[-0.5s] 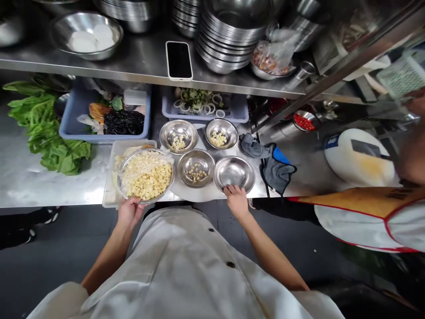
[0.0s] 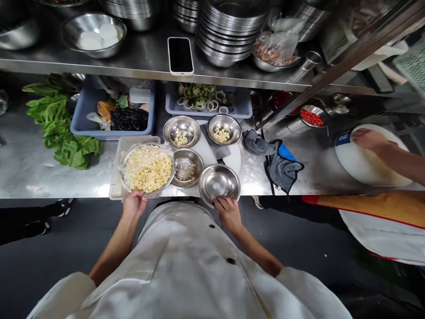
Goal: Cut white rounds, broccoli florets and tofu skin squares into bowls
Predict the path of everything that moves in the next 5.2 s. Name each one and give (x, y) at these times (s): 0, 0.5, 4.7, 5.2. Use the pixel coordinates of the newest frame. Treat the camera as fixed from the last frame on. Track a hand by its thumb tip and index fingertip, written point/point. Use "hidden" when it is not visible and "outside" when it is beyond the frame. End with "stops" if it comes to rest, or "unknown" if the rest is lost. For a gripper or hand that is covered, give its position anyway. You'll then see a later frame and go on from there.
plastic-wrapped bowl of garlic pieces: (147, 170) (142, 163) hidden outside
steel bowl with a few garlic pieces: (186, 167) (186, 167) (221, 156) (248, 148)
steel bowl of red chilies: (312, 116) (312, 116) (291, 136) (288, 138)
left hand: (144, 192)/(140, 179) (137, 185)/(135, 172) (197, 175)/(192, 171) unknown
right hand: (218, 205)/(212, 200) (224, 206)/(216, 202) (314, 132)/(319, 124) (277, 145)/(279, 139)

